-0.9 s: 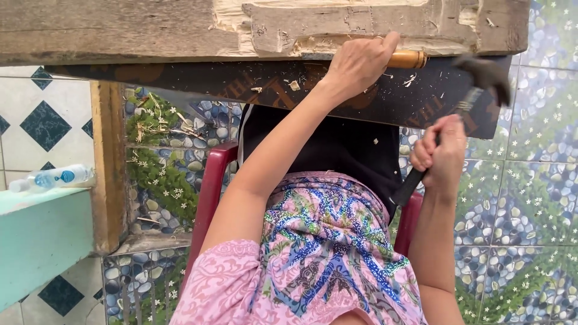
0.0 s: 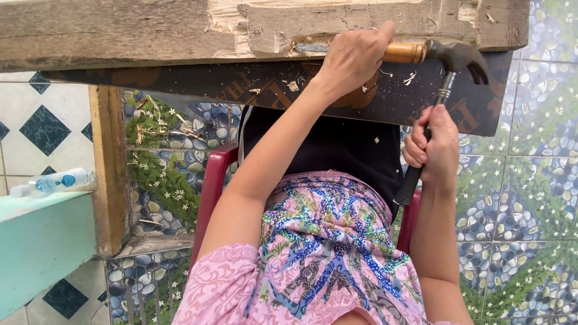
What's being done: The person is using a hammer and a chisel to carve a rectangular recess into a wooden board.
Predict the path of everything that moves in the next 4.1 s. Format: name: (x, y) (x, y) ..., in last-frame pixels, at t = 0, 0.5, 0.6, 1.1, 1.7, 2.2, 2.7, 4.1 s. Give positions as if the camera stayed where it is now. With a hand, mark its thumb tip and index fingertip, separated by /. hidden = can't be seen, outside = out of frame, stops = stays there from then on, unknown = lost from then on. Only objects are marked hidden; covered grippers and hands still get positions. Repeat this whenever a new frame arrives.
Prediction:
claw hammer with black grip: (439, 103) (477, 112) (479, 115) (479, 108) (472, 110) (488, 117) (452, 106) (465, 109)
chisel with wooden handle: (361, 51) (371, 47) stops
left hand: (369, 38)/(380, 37) (373, 34)/(386, 38) (374, 33)/(388, 38) (376, 33)/(391, 36) (387, 40)/(392, 37) (379, 36)/(392, 42) (382, 35)/(391, 36) (376, 32)/(393, 28)
right hand: (439, 105)/(424, 121) (470, 118)/(451, 133) (474, 121)/(454, 136) (462, 114)/(446, 127) (463, 115)/(446, 131) (479, 125)/(461, 139) (449, 110)/(433, 125) (460, 109)/(443, 123)

